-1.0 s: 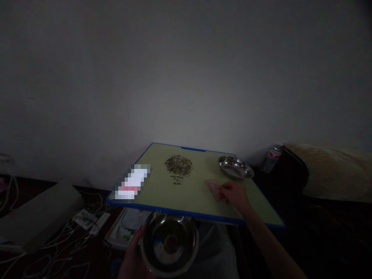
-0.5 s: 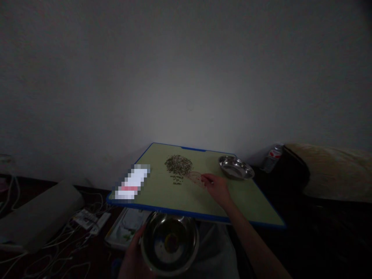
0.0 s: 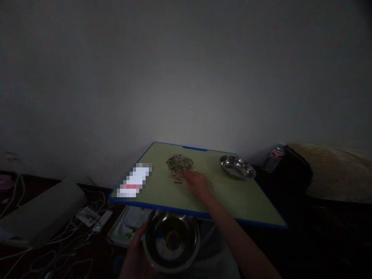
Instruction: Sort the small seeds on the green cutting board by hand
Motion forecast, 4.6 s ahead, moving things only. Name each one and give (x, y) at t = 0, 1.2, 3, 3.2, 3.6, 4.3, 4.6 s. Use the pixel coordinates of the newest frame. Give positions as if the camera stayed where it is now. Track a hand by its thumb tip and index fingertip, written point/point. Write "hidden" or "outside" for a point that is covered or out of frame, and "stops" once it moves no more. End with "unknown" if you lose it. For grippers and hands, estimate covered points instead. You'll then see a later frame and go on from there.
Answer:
left hand: (156, 220)/(161, 222) (156, 223)/(160, 226) (157, 221)/(154, 226) stops

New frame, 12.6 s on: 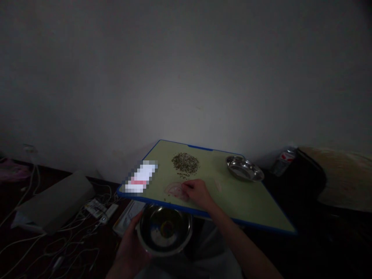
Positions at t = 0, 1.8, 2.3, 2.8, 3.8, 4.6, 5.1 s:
clear pink plastic protractor: (176, 190) (196, 181) (194, 181) (193, 181) (188, 179) (187, 178) (185, 176)
right hand: (183, 187)/(180, 192) (200, 181)/(198, 187) (199, 181)/(198, 188) (198, 180)/(197, 188) (193, 177)/(192, 182) (192, 177)/(192, 183) (188, 176)/(189, 180)

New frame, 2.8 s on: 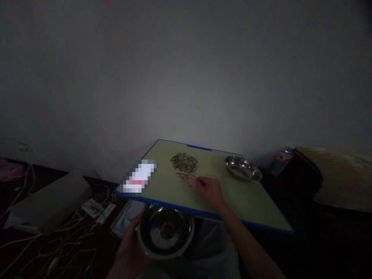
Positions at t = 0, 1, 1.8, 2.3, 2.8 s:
clear pink plastic protractor: (192, 181) (187, 179) (186, 178) (184, 175) (182, 174)
right hand: (197, 180)/(196, 188) (192, 177)/(191, 182) (191, 177)/(190, 182) (187, 176)/(188, 180) (186, 173)/(186, 177)

